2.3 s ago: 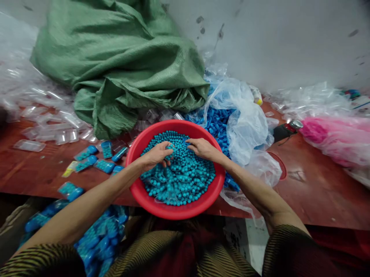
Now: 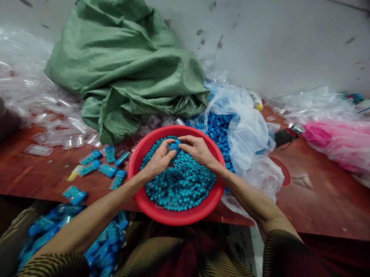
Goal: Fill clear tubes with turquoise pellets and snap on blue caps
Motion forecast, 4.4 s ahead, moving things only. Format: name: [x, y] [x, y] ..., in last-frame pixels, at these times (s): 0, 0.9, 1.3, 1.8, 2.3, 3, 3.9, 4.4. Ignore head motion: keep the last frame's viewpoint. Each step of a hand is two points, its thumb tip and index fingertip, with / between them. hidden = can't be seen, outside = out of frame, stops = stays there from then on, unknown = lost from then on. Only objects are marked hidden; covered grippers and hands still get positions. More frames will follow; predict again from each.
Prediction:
clear tube of turquoise pellets: [172, 151] [169, 150] [101, 157] [88, 194] stops
blue cap: [175, 144] [169, 141] [101, 154] [99, 188] stops
clear tube of turquoise pellets: hidden hidden hidden [183, 152] [180, 152] [174, 153] stops
blue cap: hidden hidden hidden hidden hidden [186, 152] [178, 149] [177, 149]
left hand: [178, 151]/[176, 142] [174, 142]/[171, 139] [112, 156]/[110, 150] [182, 153]/[185, 148] [185, 147]/[182, 151] [179, 151]/[177, 148] [181, 153]/[182, 146] [179, 153]/[181, 146]
right hand: [179, 145]/[176, 138] [167, 159]/[167, 136] [193, 167]/[187, 164] [194, 153]/[189, 156] [185, 148]/[186, 150] [188, 155]/[182, 152] [180, 150]/[172, 146] [177, 150]/[172, 149]

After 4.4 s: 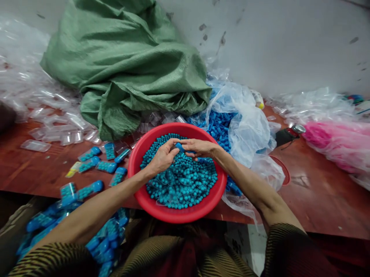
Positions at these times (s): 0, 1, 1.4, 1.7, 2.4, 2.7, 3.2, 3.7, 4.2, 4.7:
clear tube of turquoise pellets: [176, 152] [173, 146] [171, 147] [169, 150] [142, 157] [130, 161] [109, 166] stops
blue cap: [179, 146] [174, 140] [171, 140] [167, 143] [143, 150] [132, 153] [114, 158] stops
clear tube of turquoise pellets: hidden hidden hidden hidden hidden [176, 166] [178, 149] [173, 155] [177, 150] [170, 147]
blue cap: hidden hidden [203, 146] [203, 146] [203, 146] [203, 146] [199, 147] [195, 147] [189, 155] [192, 146]
left hand: [181, 151]/[183, 144] [180, 147]/[178, 135] [180, 143]/[179, 135] [177, 144]/[175, 138] [115, 145]/[112, 136] [141, 142]/[144, 136] [185, 151]/[180, 150] [183, 152]/[179, 152] [182, 152]/[180, 148] [177, 144]/[174, 141]
right hand: [179, 148]/[173, 147] [176, 146]/[173, 135] [166, 155]/[167, 128] [164, 158]/[165, 132] [178, 174]/[178, 167] [179, 168]/[181, 168] [185, 144]/[183, 145] [194, 155]/[196, 157] [184, 148]/[177, 146] [191, 143]/[186, 135]

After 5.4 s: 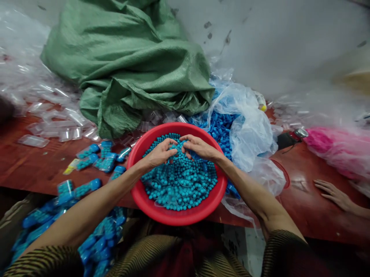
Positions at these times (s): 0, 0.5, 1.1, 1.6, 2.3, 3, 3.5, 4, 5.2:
clear tube of turquoise pellets: [175, 148] [175, 151] [176, 152] [175, 150] [175, 149] [169, 150] [163, 147] hidden [100, 155]
blue cap: [183, 144] [179, 145] [178, 146] [176, 145] [179, 146] [170, 143] [165, 142] hidden [110, 151]
left hand: [179, 150]/[177, 145] [182, 154]/[182, 148] [182, 152]/[183, 145] [181, 151]/[181, 142] [181, 150]/[179, 142] [179, 146]/[178, 139] [165, 143]/[165, 134] [118, 146]/[118, 136] [176, 149]/[170, 147]
right hand: [183, 145]/[177, 141] [180, 143]/[178, 142] [182, 148]/[178, 146] [181, 148]/[176, 147] [183, 145]/[182, 134] [165, 157]/[167, 133] [173, 148]/[170, 137] [170, 181]/[171, 170] [187, 146]/[184, 145]

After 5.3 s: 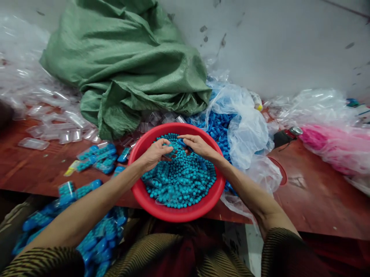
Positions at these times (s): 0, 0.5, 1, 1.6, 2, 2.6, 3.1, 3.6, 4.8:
blue cap: [184, 144] [185, 143] [175, 143] [175, 145] [174, 144] [172, 145] [173, 143] [171, 142] hidden
left hand: [177, 148]/[170, 146] [179, 149]/[174, 147] [177, 148]/[174, 138] [177, 151]/[176, 139] [178, 152]/[177, 140] [175, 150]/[173, 140] stops
right hand: [183, 140]/[176, 140] [181, 146]/[177, 138] [178, 145]/[171, 142] [179, 147]/[172, 151] [178, 146]/[174, 151] [177, 148]/[172, 147] [171, 150]/[170, 138] [166, 160]/[168, 134] [169, 166]/[163, 165]

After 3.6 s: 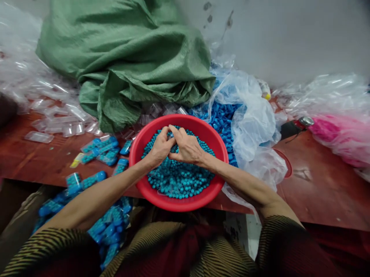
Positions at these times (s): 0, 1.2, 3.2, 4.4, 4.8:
clear tube of turquoise pellets: hidden [163, 158] [172, 136] [169, 136] [171, 140]
blue cap: hidden hidden hidden [190, 138] [178, 131]
right hand: [167, 152]/[168, 126] [170, 159]/[164, 158] unknown

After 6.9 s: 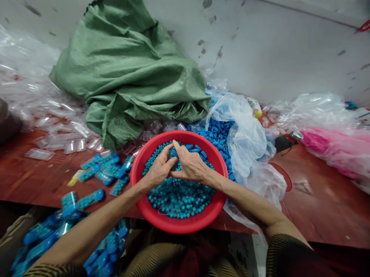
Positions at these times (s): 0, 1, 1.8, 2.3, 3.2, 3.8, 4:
clear tube of turquoise pellets: [173, 158] [174, 160] [172, 158] [143, 168] [82, 188] stops
blue cap: [173, 152] [176, 155] [171, 150] [145, 163] [91, 190] stops
blue cap: hidden hidden hidden hidden [187, 150] [173, 153] [171, 151]
left hand: [178, 158]/[179, 147] [181, 160]/[180, 150] [178, 150]/[176, 145] unknown
right hand: [169, 171]/[171, 141] [171, 171]/[173, 147] [165, 164]/[167, 139] [155, 173]/[157, 169] [187, 153]/[187, 153] [176, 155]/[170, 151] [176, 154]/[170, 150]

